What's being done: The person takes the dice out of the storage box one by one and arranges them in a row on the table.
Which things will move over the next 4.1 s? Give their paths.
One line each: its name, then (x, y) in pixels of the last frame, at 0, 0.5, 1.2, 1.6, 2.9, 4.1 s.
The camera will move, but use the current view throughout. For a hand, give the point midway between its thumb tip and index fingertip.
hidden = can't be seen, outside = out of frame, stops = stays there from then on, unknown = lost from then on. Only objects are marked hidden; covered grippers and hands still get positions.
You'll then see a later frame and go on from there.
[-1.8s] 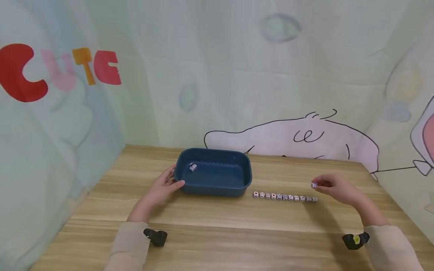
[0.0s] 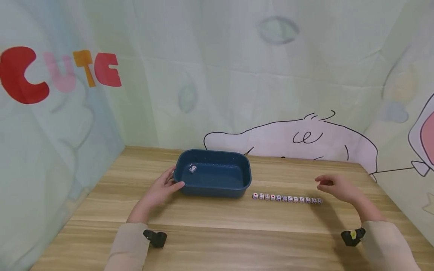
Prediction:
right hand: (306, 183) (265, 157) (219, 151) (202, 153) (186, 164) (187, 168)

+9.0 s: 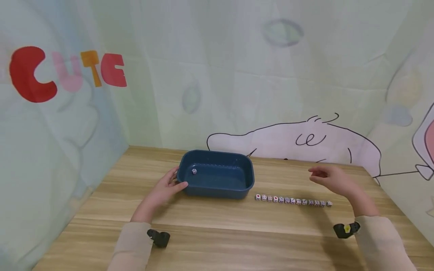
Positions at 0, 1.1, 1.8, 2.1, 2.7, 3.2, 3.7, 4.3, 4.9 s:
small white die: (195, 171) (195, 171) (195, 171) (195, 171) (195, 171) (194, 171) (193, 170) (195, 167) (225, 155)
right hand: (299, 175) (224, 155) (197, 160) (190, 162) (186, 167) (186, 169) (186, 170) (188, 168) (216, 156)

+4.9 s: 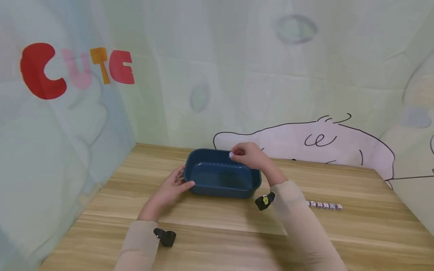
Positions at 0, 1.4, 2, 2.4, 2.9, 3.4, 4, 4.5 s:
small white die: (232, 154) (341, 197) (348, 202) (349, 204) stops
right hand: (223, 156) (329, 198) (335, 201) (337, 203) (337, 203) (337, 203) (337, 203) (333, 183)

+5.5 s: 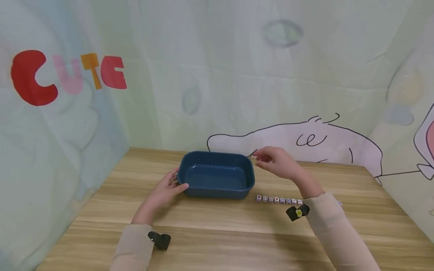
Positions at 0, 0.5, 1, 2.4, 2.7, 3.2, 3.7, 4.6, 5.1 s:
small white die: hidden hidden hidden hidden hidden (225, 186) (221, 173) (305, 171) (347, 189)
right hand: (246, 160) (225, 173) (219, 184) (219, 189) (219, 188) (218, 185) (213, 173) (294, 172) (333, 190)

